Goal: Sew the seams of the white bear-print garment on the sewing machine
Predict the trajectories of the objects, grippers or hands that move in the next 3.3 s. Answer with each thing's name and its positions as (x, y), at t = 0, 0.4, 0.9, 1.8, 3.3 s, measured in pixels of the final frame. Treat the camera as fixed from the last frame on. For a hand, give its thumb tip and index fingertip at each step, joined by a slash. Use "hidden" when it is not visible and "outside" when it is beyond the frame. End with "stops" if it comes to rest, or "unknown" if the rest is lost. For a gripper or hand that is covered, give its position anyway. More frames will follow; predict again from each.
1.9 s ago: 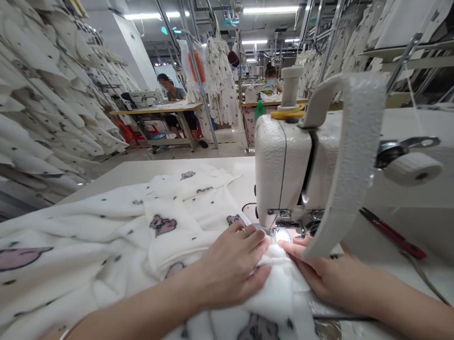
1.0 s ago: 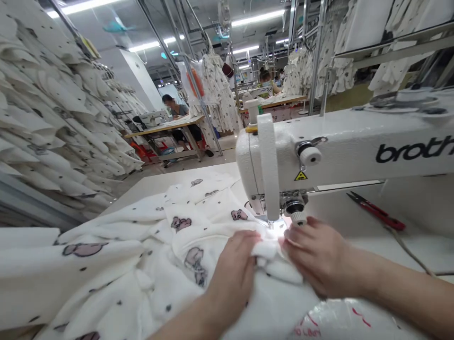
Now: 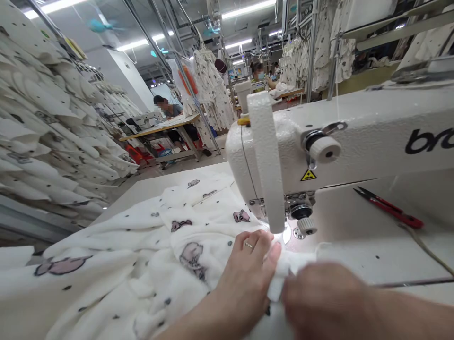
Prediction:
white bear-print fleece garment: (167, 255) (161, 256) (164, 253) (160, 265) (167, 250)
left hand: (269, 274)/(284, 250) (268, 280)/(282, 250) (257, 285)/(275, 253) (254, 275)/(268, 261) (266, 264)/(277, 256)
right hand: (299, 320)/(283, 315) (290, 260)/(280, 261) (292, 260)/(281, 261) (289, 254)/(278, 246) (299, 243)/(283, 250)

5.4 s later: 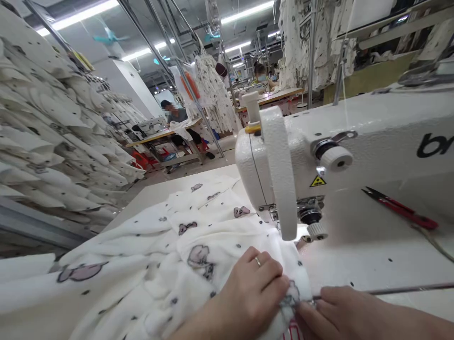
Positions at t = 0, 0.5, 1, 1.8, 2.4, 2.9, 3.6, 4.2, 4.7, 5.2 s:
left hand: (278, 286)/(290, 285) (268, 292)/(281, 285) (284, 311)/(295, 296) (287, 301)/(291, 283) (269, 279)/(277, 266) (276, 252)/(276, 241) (270, 259)/(282, 241) (271, 264)/(283, 265) (287, 287)/(293, 284) (281, 295)/(290, 288)

